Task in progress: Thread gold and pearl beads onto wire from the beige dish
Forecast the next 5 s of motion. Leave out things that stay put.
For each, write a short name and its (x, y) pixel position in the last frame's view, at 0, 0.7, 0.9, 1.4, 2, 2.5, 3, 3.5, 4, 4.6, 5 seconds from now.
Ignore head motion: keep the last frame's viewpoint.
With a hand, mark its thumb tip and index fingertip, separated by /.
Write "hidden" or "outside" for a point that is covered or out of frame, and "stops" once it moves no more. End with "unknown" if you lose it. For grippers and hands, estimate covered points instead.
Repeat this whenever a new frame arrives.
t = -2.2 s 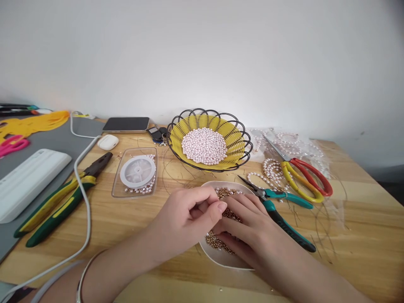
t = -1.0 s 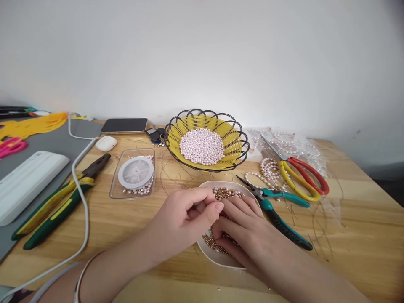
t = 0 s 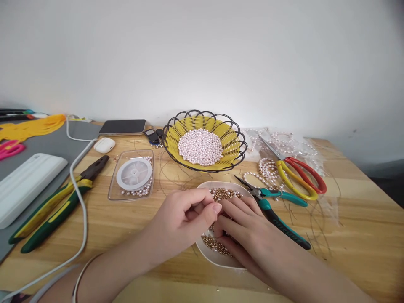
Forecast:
thin gold wire with beads: hidden (223, 220) (226, 215) (241, 210) (242, 219) (242, 216) (240, 218) (241, 216) (235, 224) (234, 220) (235, 224)
left hand: (218, 206)/(206, 225) (220, 210)/(207, 227) (220, 209)/(207, 227) (228, 223)/(210, 239) (233, 240)/(212, 250) (240, 249)/(219, 260) (239, 244)/(217, 258) (241, 249)/(220, 262) (240, 241)/(221, 261) (230, 220)/(218, 242) (229, 219)/(220, 243)
right hand: (221, 226)/(222, 241) (230, 219)/(223, 217) (231, 215)/(220, 202) (249, 206)/(245, 194) (248, 211)/(249, 203) (251, 219)/(251, 206) (250, 221)/(252, 209) (250, 218)/(251, 207) (236, 218)/(233, 212) (235, 230)/(231, 236) (230, 229)/(234, 243)

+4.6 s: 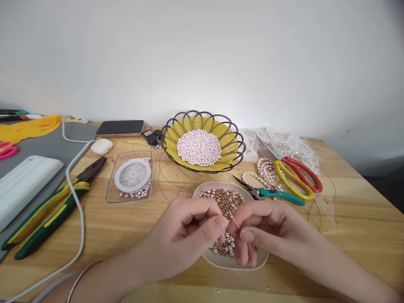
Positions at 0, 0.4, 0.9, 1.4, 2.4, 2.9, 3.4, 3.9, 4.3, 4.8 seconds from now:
thin gold wire with beads: (234, 221) (235, 225) (233, 225) (231, 233) (238, 234) (237, 236) (238, 239) (238, 237) (239, 242) (238, 246)
left hand: (230, 222)/(219, 245) (229, 221)/(220, 245) (230, 222)/(218, 246) (230, 222)/(216, 243) (238, 243)/(216, 255) (232, 244)/(213, 254) (231, 248)/(214, 258) (229, 248)/(213, 258) (227, 248)/(215, 258) (223, 254)/(214, 259)
right hand: (235, 232)/(231, 237) (230, 231)/(234, 245) (231, 215)/(231, 229) (226, 224)/(226, 240) (236, 234)/(248, 241) (240, 237)/(235, 240) (240, 235)/(243, 244) (244, 228)/(242, 239) (244, 235)/(241, 246) (241, 237)/(242, 254)

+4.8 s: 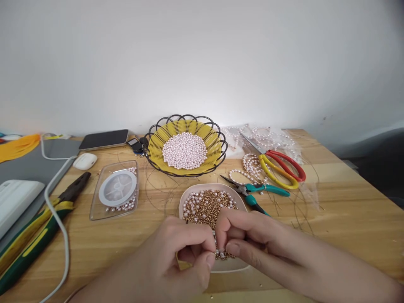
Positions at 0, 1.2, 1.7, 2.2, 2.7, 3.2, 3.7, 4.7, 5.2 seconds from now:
thin gold wire with beads: (220, 251) (218, 241) (219, 242) (220, 245) (216, 241) (222, 243) (223, 245) (226, 247) (227, 247)
left hand: (207, 260)/(197, 268) (203, 248)/(197, 263) (202, 249)/(194, 266) (204, 249)/(198, 267) (204, 244)/(197, 262) (202, 249)/(197, 270) (201, 252)/(197, 273) (206, 250)/(197, 272) (202, 248)/(201, 275)
right hand: (223, 240)/(225, 258) (226, 237)/(225, 250) (224, 240)/(226, 251) (231, 242)/(234, 259) (224, 238)/(228, 261) (223, 249)/(226, 255) (222, 251)/(227, 257) (227, 249)/(233, 259) (226, 249)/(232, 258)

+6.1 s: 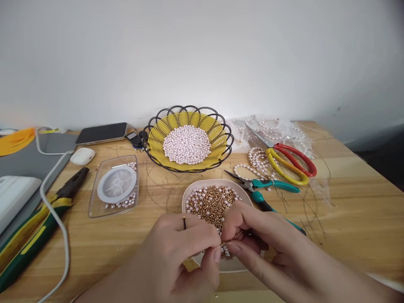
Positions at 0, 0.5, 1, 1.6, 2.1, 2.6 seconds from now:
left hand: (209, 243)/(204, 270) (206, 242)/(204, 270) (204, 241)/(201, 269) (199, 240)/(203, 268) (202, 237)/(201, 264) (202, 235)/(202, 258)
right hand: (231, 244)/(230, 252) (229, 242)/(230, 253) (223, 237)/(229, 251) (228, 231)/(234, 243) (271, 204)/(263, 183) (286, 208)/(264, 169)

